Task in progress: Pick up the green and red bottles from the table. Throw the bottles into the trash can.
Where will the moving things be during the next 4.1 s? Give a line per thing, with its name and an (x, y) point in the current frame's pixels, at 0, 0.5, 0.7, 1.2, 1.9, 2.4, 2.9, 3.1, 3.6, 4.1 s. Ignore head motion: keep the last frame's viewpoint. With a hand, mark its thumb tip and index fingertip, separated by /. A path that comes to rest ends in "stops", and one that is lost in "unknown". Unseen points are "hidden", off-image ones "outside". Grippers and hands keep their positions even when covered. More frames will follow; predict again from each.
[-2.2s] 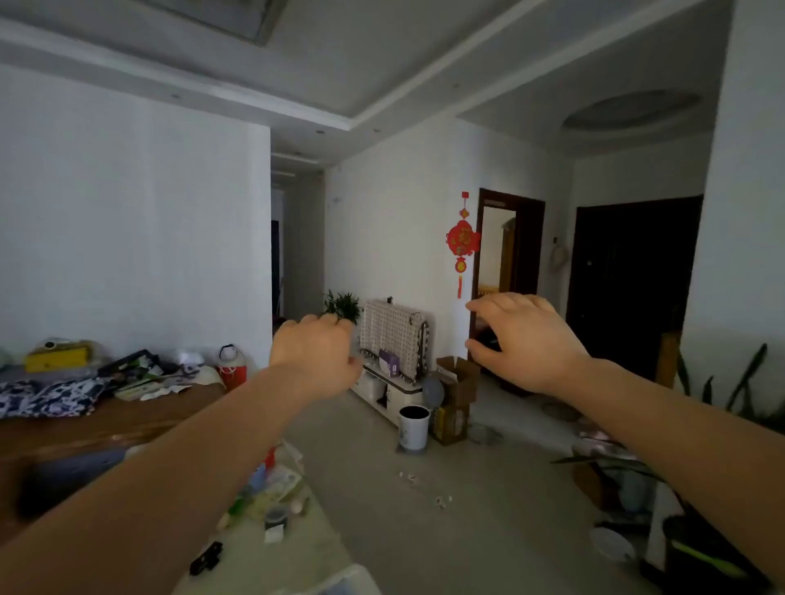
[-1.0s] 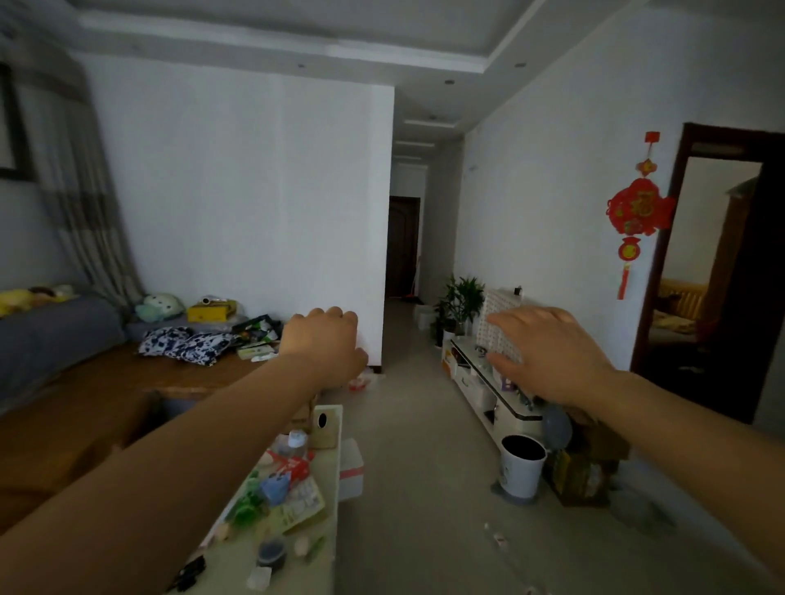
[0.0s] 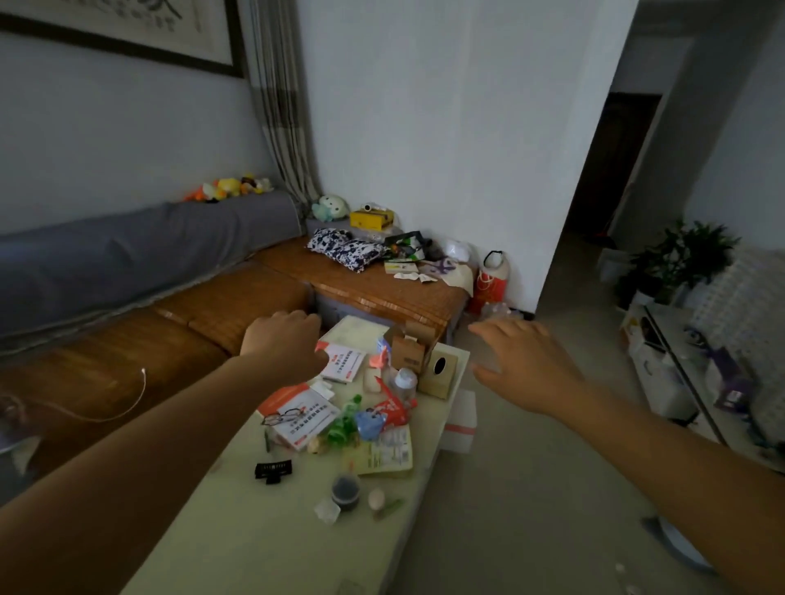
green plastic bottle: (345, 423) (345, 423) (345, 423) (345, 423) (347, 418) (343, 411) (406, 348) (468, 342) (634, 381) (694, 393)
red and blue labelled bottle: (381, 420) (381, 420) (381, 420) (381, 420) (378, 421) (385, 402) (457, 342) (522, 339) (723, 412) (770, 430)
left hand: (332, 342)/(318, 334) (324, 365)/(316, 350) (327, 354)/(319, 346) (337, 367)/(328, 365) (346, 415)/(333, 407) (344, 408)/(335, 406) (411, 344)/(400, 338) (473, 342)/(462, 334) (640, 379)/(626, 371) (703, 376)/(686, 374)
right hand: (468, 360)/(468, 319) (407, 376)/(403, 351) (403, 363)/(398, 346) (398, 373)/(394, 361) (387, 418)/(382, 394) (393, 397)/(391, 373) (457, 344)/(473, 327) (517, 334)/(535, 332) (710, 390)/(728, 406) (755, 388)/(766, 415)

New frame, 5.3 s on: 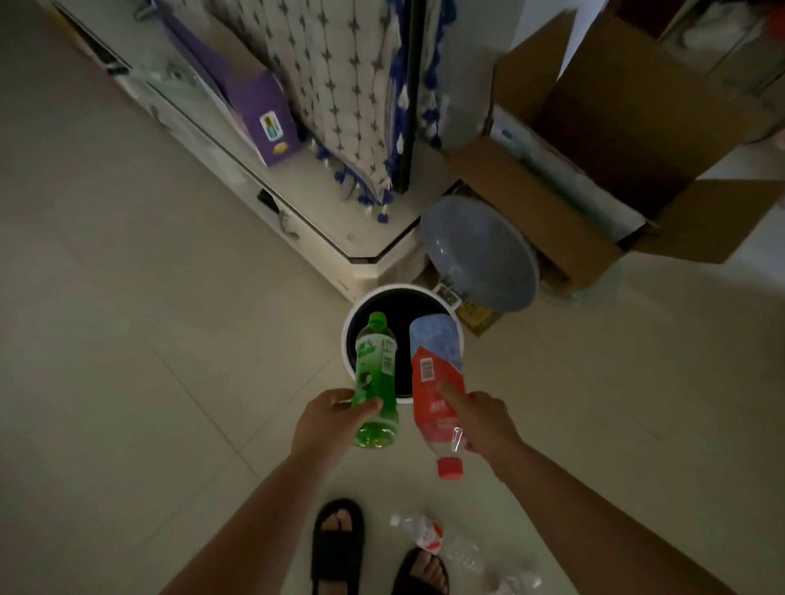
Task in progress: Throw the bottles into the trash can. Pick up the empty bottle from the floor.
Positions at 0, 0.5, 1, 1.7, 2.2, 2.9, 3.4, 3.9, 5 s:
green plastic bottle: (375, 380) (382, 370) (379, 330) stops
red and blue labelled bottle: (438, 386) (422, 370) (413, 357) stops
clear empty water bottle: (438, 540) (438, 540) (438, 540) (438, 540) (438, 540) (449, 546) (450, 553) (442, 572) (398, 542)
crumpled clear water bottle: (515, 584) (515, 584) (515, 584) (515, 584) (515, 584) (515, 584) outside outside (485, 547)
left hand: (390, 400)/(362, 396) (383, 365)/(369, 368) (382, 380)/(375, 365) (425, 434)/(428, 402) (465, 538)/(478, 501) (443, 565)/(451, 526) (441, 564)/(441, 526) (437, 585)/(424, 540) (398, 551)/(371, 518)
right hand: (432, 380)/(449, 401) (419, 351)/(424, 376) (414, 386)/(427, 373) (509, 477)/(527, 437) outside outside outside outside (467, 582)/(512, 543)

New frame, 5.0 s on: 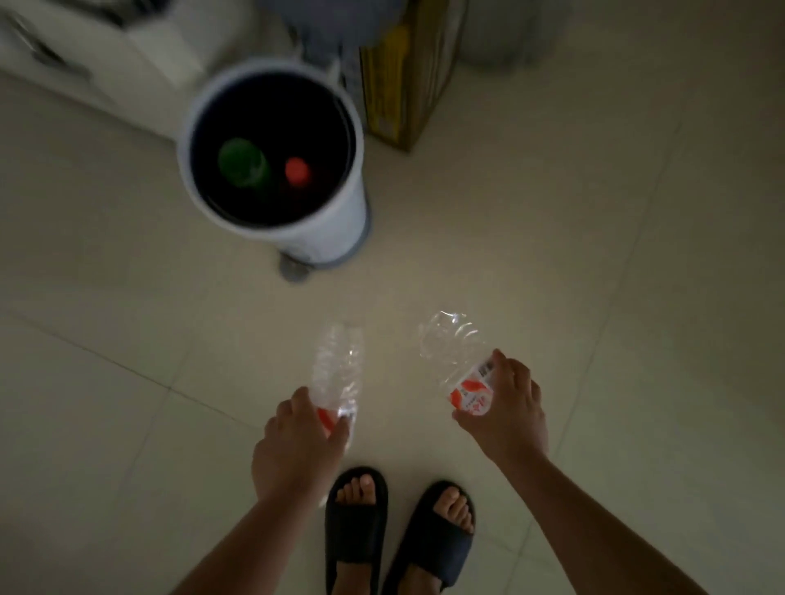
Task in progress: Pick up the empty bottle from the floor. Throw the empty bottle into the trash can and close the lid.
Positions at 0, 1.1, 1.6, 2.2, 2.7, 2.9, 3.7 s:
clear empty water bottle: (334, 395) outside outside (127, 20) outside outside outside
crumpled clear water bottle: (464, 366) outside outside (256, 53) outside stops
grey trash can lid: (334, 18) (334, 18) (334, 18) (334, 18) (334, 18) (334, 18) outside
left hand: (349, 408)/(307, 386) (165, 74)/(181, 195) (195, 97)/(225, 187) (191, 138)/(253, 187) (161, 113)/(202, 172) (131, 53)/(177, 136) (73, 53)/(128, 156)
right hand: (453, 412)/(497, 350) (291, 49)/(361, 72) (231, 23)/(319, 64) (243, 61)/(319, 95) (235, 11)/(233, 8) outside outside

